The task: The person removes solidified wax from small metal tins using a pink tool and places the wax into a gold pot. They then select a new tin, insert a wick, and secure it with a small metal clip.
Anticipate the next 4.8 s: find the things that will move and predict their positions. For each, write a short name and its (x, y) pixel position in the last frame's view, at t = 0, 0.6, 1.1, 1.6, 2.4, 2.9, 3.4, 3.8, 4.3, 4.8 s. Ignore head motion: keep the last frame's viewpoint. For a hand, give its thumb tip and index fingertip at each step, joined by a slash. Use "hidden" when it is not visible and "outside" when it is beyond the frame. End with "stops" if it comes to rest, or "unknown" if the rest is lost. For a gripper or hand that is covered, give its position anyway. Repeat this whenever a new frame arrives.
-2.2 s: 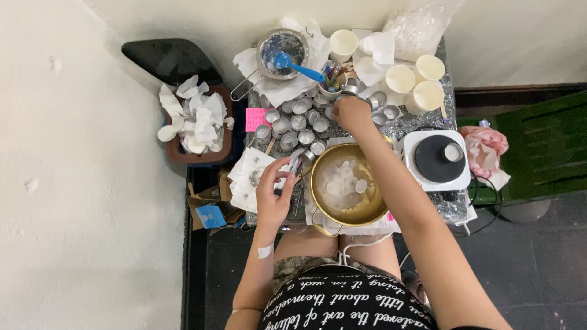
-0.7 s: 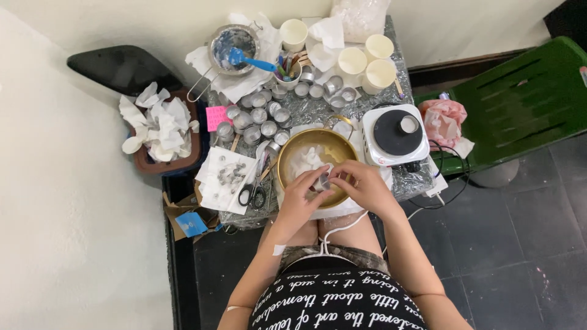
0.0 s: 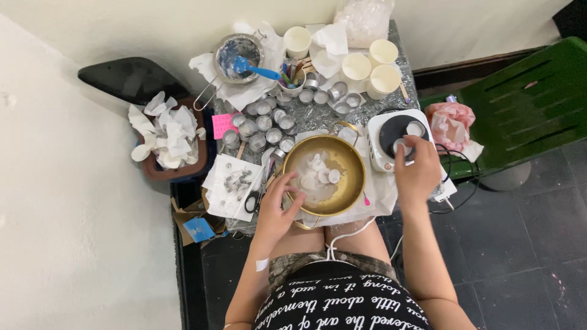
small metal tealight tin: (306, 95) (306, 95) (306, 95) (306, 95) (308, 100) (349, 121) (397, 114) (357, 114) (313, 113) (313, 113)
left hand: (305, 197)/(294, 174) (295, 197)/(285, 174) (290, 195)/(279, 172) (302, 188)/(293, 167) (295, 192)/(287, 171) (296, 193)/(289, 172) (309, 196)/(304, 174) (303, 198)/(297, 179) (271, 184)/(268, 176) (268, 154)/(268, 143)
right hand: (397, 147)/(404, 140) (299, 117)/(294, 116) (356, 122)/(359, 101) (410, 149)/(412, 143) (308, 104)/(311, 98) (339, 124)/(341, 118) (400, 117)/(405, 112) (322, 117)/(325, 114) (328, 127)/(330, 117) (364, 187)/(368, 183)

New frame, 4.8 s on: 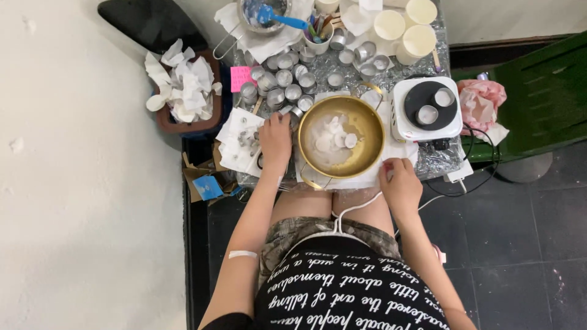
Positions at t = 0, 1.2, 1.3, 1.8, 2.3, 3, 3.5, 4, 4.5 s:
pink-handled needle tool: hidden (460, 158) (461, 159) (451, 161) (507, 146) (504, 111) (538, 128) (486, 103) (490, 100)
metal tweezers: hidden hidden hidden (277, 154) (267, 161) (318, 143) (396, 109) (426, 86) (430, 87)
left hand: (285, 126)/(287, 115) (286, 160)/(283, 155) (293, 169)/(287, 160) (283, 150)/(281, 149) (269, 179)/(280, 155) (330, 152)/(326, 156) (409, 123)/(410, 112) (433, 92)/(424, 93) (439, 94)/(431, 94)
right hand: (382, 167)/(387, 164) (479, 153)/(475, 156) (474, 153)/(470, 156) (471, 151)/(465, 154) (516, 143)/(512, 146) (487, 106)/(494, 108) (525, 119)/(519, 125) (463, 99)/(475, 102) (466, 97)/(465, 101)

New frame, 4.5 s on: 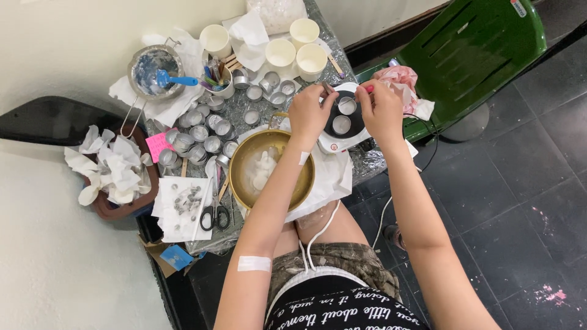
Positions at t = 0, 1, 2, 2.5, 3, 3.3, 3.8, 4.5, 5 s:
pink-handled needle tool: (369, 90) (370, 88) (370, 81) (370, 79) (365, 83) (376, 85) (362, 90) (371, 82) (378, 82)
metal tweezers: (327, 90) (255, 197) (243, 212) (238, 213) stops
left hand: (337, 93)/(332, 95) (272, 196)/(267, 190) (259, 208)/(253, 204) (254, 210)/(248, 204) stops
right hand: (359, 88)/(360, 92) (362, 89)/(363, 92) (362, 80)/(364, 86) (362, 79)/(363, 84) (357, 83)/(359, 86) (366, 82)/(368, 89) (353, 89)/(356, 91) (363, 80)/(363, 86) (369, 80)/(369, 91)

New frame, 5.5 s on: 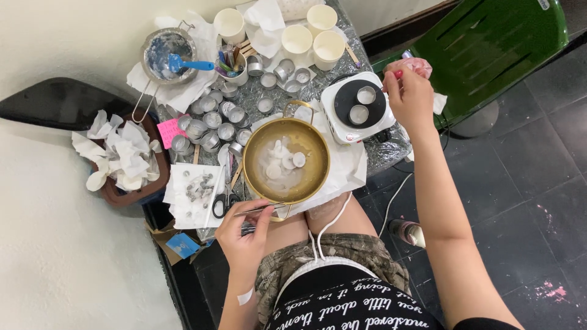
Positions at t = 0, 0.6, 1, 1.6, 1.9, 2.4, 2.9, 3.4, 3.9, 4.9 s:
small metal tealight tin: (366, 95) (366, 95) (366, 95) (366, 95) (370, 100) (365, 100) (328, 107) hidden hidden hidden
pink-handled needle tool: (397, 75) (410, 81) (414, 96) (413, 98) (414, 98) (411, 98) (379, 106) (334, 142) (326, 153) (342, 154)
metal tweezers: (254, 210) (257, 194) (342, 79) (359, 77) (361, 75) (358, 75) (328, 93) hidden hidden hidden
left hand: (271, 207)/(264, 201) (275, 194)/(271, 190) (351, 84)/(342, 86) (364, 83)/(355, 80) (367, 82)/(359, 78) (363, 84)/(357, 79) (325, 97)/(324, 91) (282, 148)/(286, 136) (287, 151)/(286, 150) (294, 148)/(291, 144)
right hand: (389, 73)/(389, 81) (400, 76)/(397, 81) (404, 91)/(402, 95) (403, 93)/(401, 98) (404, 94)/(402, 98) (402, 93)/(399, 97) (370, 102)/(364, 105) (325, 139)/(320, 140) (317, 150)/(312, 147) (333, 152)/(327, 154)

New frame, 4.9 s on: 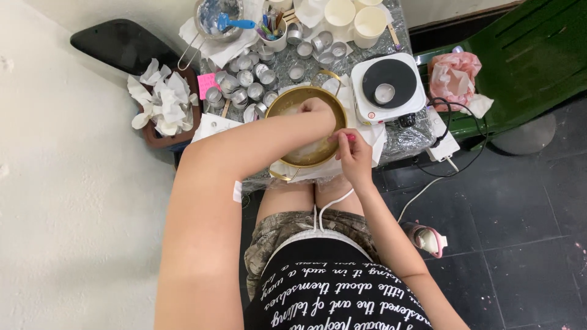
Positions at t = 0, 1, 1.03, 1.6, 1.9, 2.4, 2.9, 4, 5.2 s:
pink-handled needle tool: (349, 138) (334, 135) (333, 135) (342, 133) (335, 135) (328, 131) (329, 135) (336, 140) (340, 142)
left hand: (312, 131)/(309, 126) (318, 129)/(319, 122) (318, 129)/(318, 122) (319, 127)/(319, 119) (316, 129)/(319, 120) (318, 126)/(320, 118) (315, 130)/(316, 122) (308, 119)/(307, 111) (297, 110)/(298, 104)
right hand: (341, 134)/(335, 134) (324, 132)/(321, 130) (324, 132)/(321, 130) (334, 130)/(329, 130) (327, 132)/(325, 130) (319, 130)/(317, 132) (322, 132)/(323, 128) (329, 137)/(328, 136) (332, 139)/(333, 138)

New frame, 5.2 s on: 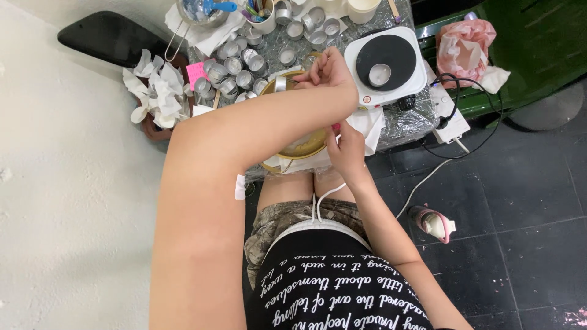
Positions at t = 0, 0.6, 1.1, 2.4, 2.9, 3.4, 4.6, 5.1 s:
small metal tealight tin: (280, 85) (273, 97) (266, 110) hidden hidden hidden hidden hidden
pink-handled needle tool: (336, 128) (339, 129) (337, 129) (342, 130) (338, 110) (432, 105) (387, 131) (323, 136)
metal tweezers: (294, 83) (279, 87) (262, 90) (215, 59) (295, 118) hidden hidden hidden
left hand: (291, 95)/(291, 89) (308, 96)/(312, 85) (268, 96)/(261, 97) (229, 58)/(227, 54) (302, 123)/(298, 111) (346, 162)/(343, 140) (306, 128)/(313, 142) (287, 126)/(293, 135)
right hand: (327, 125)/(328, 124) (331, 126)/(327, 124) (327, 125)/(323, 124) (333, 127)/(327, 127) (314, 114)/(325, 109) (394, 85)/(415, 95) (367, 119)/(375, 124) (292, 138)/(314, 138)

